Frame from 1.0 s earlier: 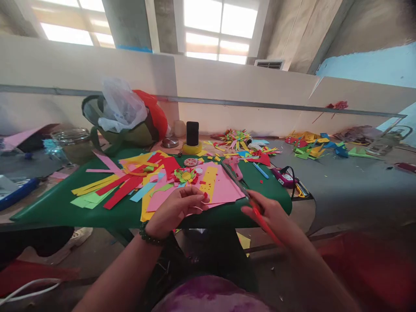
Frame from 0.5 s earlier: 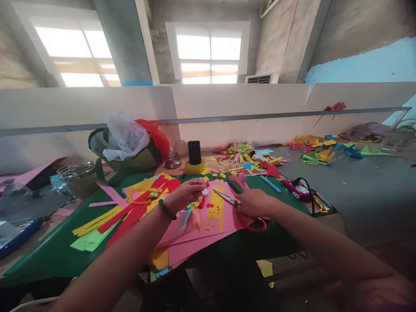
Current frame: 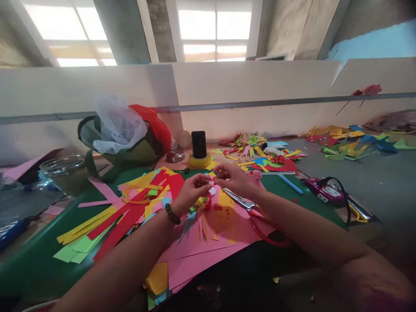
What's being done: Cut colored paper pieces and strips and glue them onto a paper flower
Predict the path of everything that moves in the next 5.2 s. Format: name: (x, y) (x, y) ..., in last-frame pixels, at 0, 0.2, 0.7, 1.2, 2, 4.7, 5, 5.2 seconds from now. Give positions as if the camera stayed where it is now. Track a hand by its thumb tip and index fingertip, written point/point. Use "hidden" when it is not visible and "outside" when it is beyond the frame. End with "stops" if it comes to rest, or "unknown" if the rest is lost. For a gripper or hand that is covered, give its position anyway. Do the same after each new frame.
pink hot glue gun: (254, 176) (254, 176) (254, 176) (254, 176) (254, 176) (245, 193) (262, 170) (260, 166)
small red paper circle: (212, 181) (214, 185) (216, 187) (215, 186) (214, 185) (214, 187) (201, 174) (193, 169)
left hand: (217, 187)/(212, 183) (219, 190)/(219, 186) (222, 188)/(220, 190) (219, 189)/(216, 193) (218, 187)/(211, 189) (218, 191)/(213, 193) (205, 176)/(199, 180) (196, 173)/(191, 172)
right hand: (213, 182)/(214, 175) (213, 182)/(217, 174) (209, 184)/(217, 178) (215, 183)/(215, 175) (215, 185)/(215, 175) (237, 202)/(235, 201) (251, 178)/(249, 182) (252, 173)/(266, 184)

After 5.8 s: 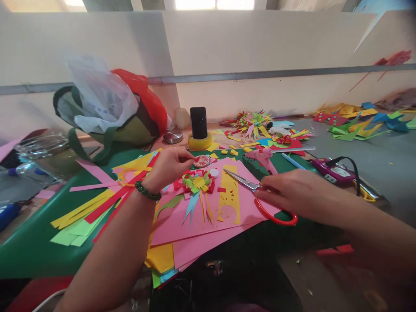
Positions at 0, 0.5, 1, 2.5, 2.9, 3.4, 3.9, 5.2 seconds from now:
small red paper circle: (196, 159) (186, 146) (186, 145) (220, 174) (225, 183) (230, 193) (232, 193) hidden
fringed yellow paper disc: (228, 196) (228, 196) (228, 196) (228, 196) (232, 190) (232, 184) (234, 188) (227, 184)
left hand: (195, 162)/(198, 164) (190, 149)/(186, 150) (191, 149)/(186, 149) (215, 173)/(219, 175) (224, 190)/(223, 195) (227, 194)/(224, 198) (224, 195)/(230, 192) (214, 174)/(220, 174)
right hand: (253, 189)/(265, 195) (201, 181)/(204, 182) (199, 186)/(203, 182) (231, 194)/(226, 187) (238, 192)/(227, 185) (239, 191)/(225, 185) (240, 187)/(227, 187) (229, 195)/(221, 182)

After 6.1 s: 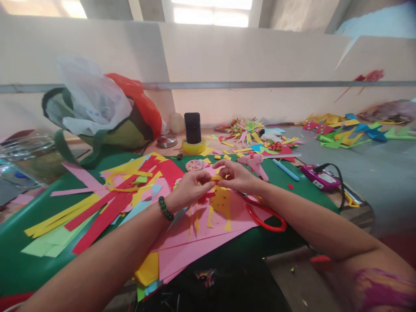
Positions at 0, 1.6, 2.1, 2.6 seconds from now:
pink hot glue gun: (253, 161) (211, 139) (212, 166) (214, 165)
right hand: (215, 185)/(213, 171) (201, 151)/(208, 160) (212, 179)/(218, 178) (211, 177)/(220, 179)

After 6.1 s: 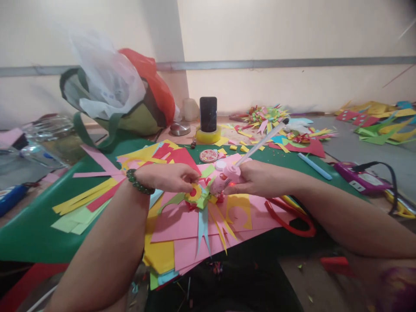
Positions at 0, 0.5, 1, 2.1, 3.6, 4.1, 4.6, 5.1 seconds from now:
pink hot glue gun: (225, 176) (220, 176) (231, 178) (284, 156) stops
small red paper circle: (193, 192) (193, 192) (192, 191) (200, 154) hidden hidden hidden hidden
fringed yellow paper disc: (194, 193) (193, 193) (193, 193) (200, 155) hidden hidden hidden hidden
left hand: (191, 190)/(195, 191) (191, 190)/(193, 191) (191, 189)/(193, 191) (198, 161)/(191, 160) (204, 171)/(195, 177) (202, 172)/(196, 179) (203, 170)/(195, 174) (201, 165)/(193, 171)
right hand: (218, 192)/(241, 198) (215, 192)/(233, 198) (225, 193)/(235, 196) (291, 169)/(306, 179) (207, 193)/(200, 183) (204, 192)/(197, 177) (203, 195)/(199, 170) (201, 189)/(203, 174)

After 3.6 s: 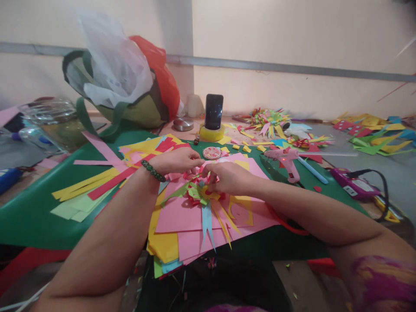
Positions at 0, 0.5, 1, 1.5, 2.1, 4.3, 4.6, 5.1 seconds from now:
multicolored paper flower with ribbon tails: (202, 191) (202, 189) (202, 187) (203, 188) (215, 140) (156, 109) (181, 116) (159, 108)
left hand: (210, 166)/(199, 173) (207, 167)/(199, 174) (208, 166)/(198, 170) (207, 161)/(198, 166) (218, 146)/(213, 134) (163, 117)/(158, 118) (184, 125)/(180, 122) (163, 118)/(158, 113)
right hand: (210, 189)/(203, 179) (207, 187)/(200, 173) (206, 190)/(203, 166) (204, 185)/(206, 170) (221, 140)/(224, 124) (228, 125)/(232, 134) (231, 119)/(225, 127) (223, 144)/(228, 159)

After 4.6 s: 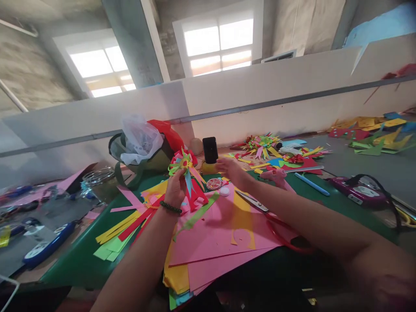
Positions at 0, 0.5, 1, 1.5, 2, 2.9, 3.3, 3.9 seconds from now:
multicolored paper flower with ribbon tails: (183, 163) (169, 161) (201, 167) (200, 167) (213, 169) (215, 170) (213, 167) (266, 108)
small red paper circle: (170, 161) (170, 160) (203, 168) (202, 169) hidden hidden (215, 169) hidden
fringed yellow paper disc: (170, 161) (170, 160) (203, 168) (202, 169) (215, 171) (215, 170) (215, 169) hidden
left hand: (188, 168)/(184, 166) (173, 165)/(169, 163) (204, 173)/(199, 172) (203, 172)/(199, 168) (220, 183)/(218, 183) (214, 180)/(215, 177) (206, 173)/(208, 171) (191, 167)/(192, 167)
right hand: (219, 157)/(218, 163) (210, 181)/(219, 190) (201, 180)/(206, 189) (212, 172)/(218, 165) (215, 172)/(216, 160) (218, 173)/(218, 160) (218, 173)/(216, 161) (265, 112)/(274, 115)

